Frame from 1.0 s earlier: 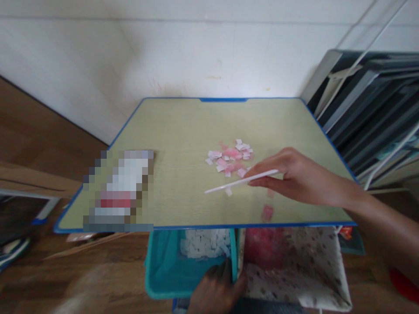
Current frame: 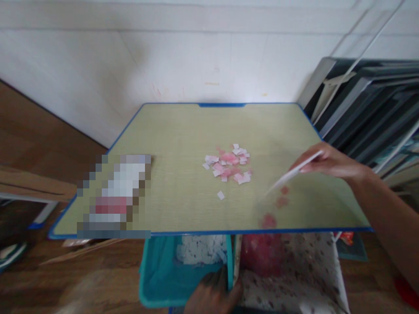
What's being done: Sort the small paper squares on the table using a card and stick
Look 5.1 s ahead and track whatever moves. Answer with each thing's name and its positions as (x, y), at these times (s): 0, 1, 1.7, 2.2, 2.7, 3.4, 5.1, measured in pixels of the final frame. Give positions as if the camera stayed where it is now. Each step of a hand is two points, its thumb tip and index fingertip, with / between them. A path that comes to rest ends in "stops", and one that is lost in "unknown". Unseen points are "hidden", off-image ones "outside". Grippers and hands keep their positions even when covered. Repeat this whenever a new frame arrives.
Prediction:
white plastic card: (290, 174) (288, 182) (283, 199) (294, 212) (312, 220) (297, 177) (256, 210)
bunch of pink paper squares: (275, 210) (275, 216) (277, 229) hidden hidden hidden hidden
left hand: (229, 293)/(240, 281) (219, 294)/(234, 282) (219, 294)/(232, 281) (219, 295)/(234, 278) (220, 298)/(234, 281) (223, 301)/(235, 282) (227, 300)/(237, 282)
right hand: (300, 167)/(300, 162) (296, 183)/(295, 183) (292, 199)/(301, 207) (302, 215)/(323, 225) (324, 225)/(319, 228) (300, 185)/(294, 186) (260, 216)/(251, 216)

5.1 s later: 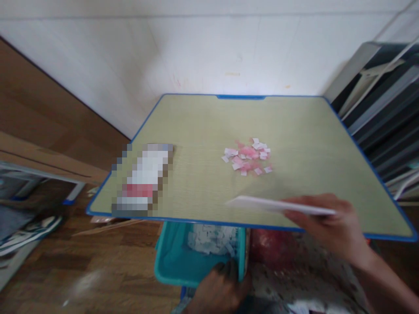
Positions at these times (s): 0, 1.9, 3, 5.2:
white plastic card: (280, 206) (304, 168) (338, 199) (306, 164)
white paper square: (268, 169) (267, 176) (237, 199) (237, 199)
left hand: (238, 289)/(249, 273) (232, 283)/(246, 267) (228, 281)/(244, 267) unknown
right hand: (284, 212)/(275, 211) (314, 168)/(310, 164) (345, 197)/(341, 193) (310, 170)/(309, 170)

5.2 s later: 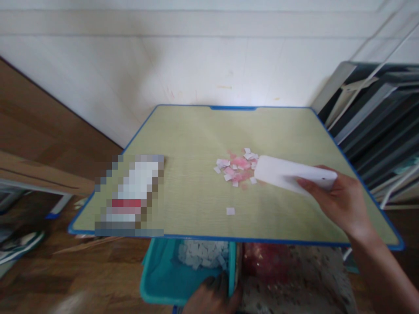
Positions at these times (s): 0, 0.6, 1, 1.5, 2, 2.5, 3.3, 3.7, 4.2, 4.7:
white plastic card: (295, 175) (331, 194) (333, 188) (297, 215) (254, 223) (237, 237) (275, 196) (270, 231) (277, 213) (274, 207)
white paper square: (230, 211) (230, 211) (230, 211) (230, 211) (213, 227) (201, 241) hidden hidden hidden hidden
white paper square: (253, 181) (273, 199) (280, 186) (248, 216) hidden hidden (217, 235) (218, 235) hidden hidden
white paper square: (236, 183) (236, 183) (236, 183) (236, 183) (236, 183) (236, 183) hidden hidden (226, 208) (211, 231)
right hand: (299, 181)/(298, 181) (334, 200)/(333, 196) (333, 195)/(333, 191) (306, 222)/(300, 222) (265, 224)/(259, 226) (247, 239)/(239, 241) (280, 203)/(276, 201) (274, 234)/(270, 239) (282, 216)/(280, 215) (277, 213)/(277, 208)

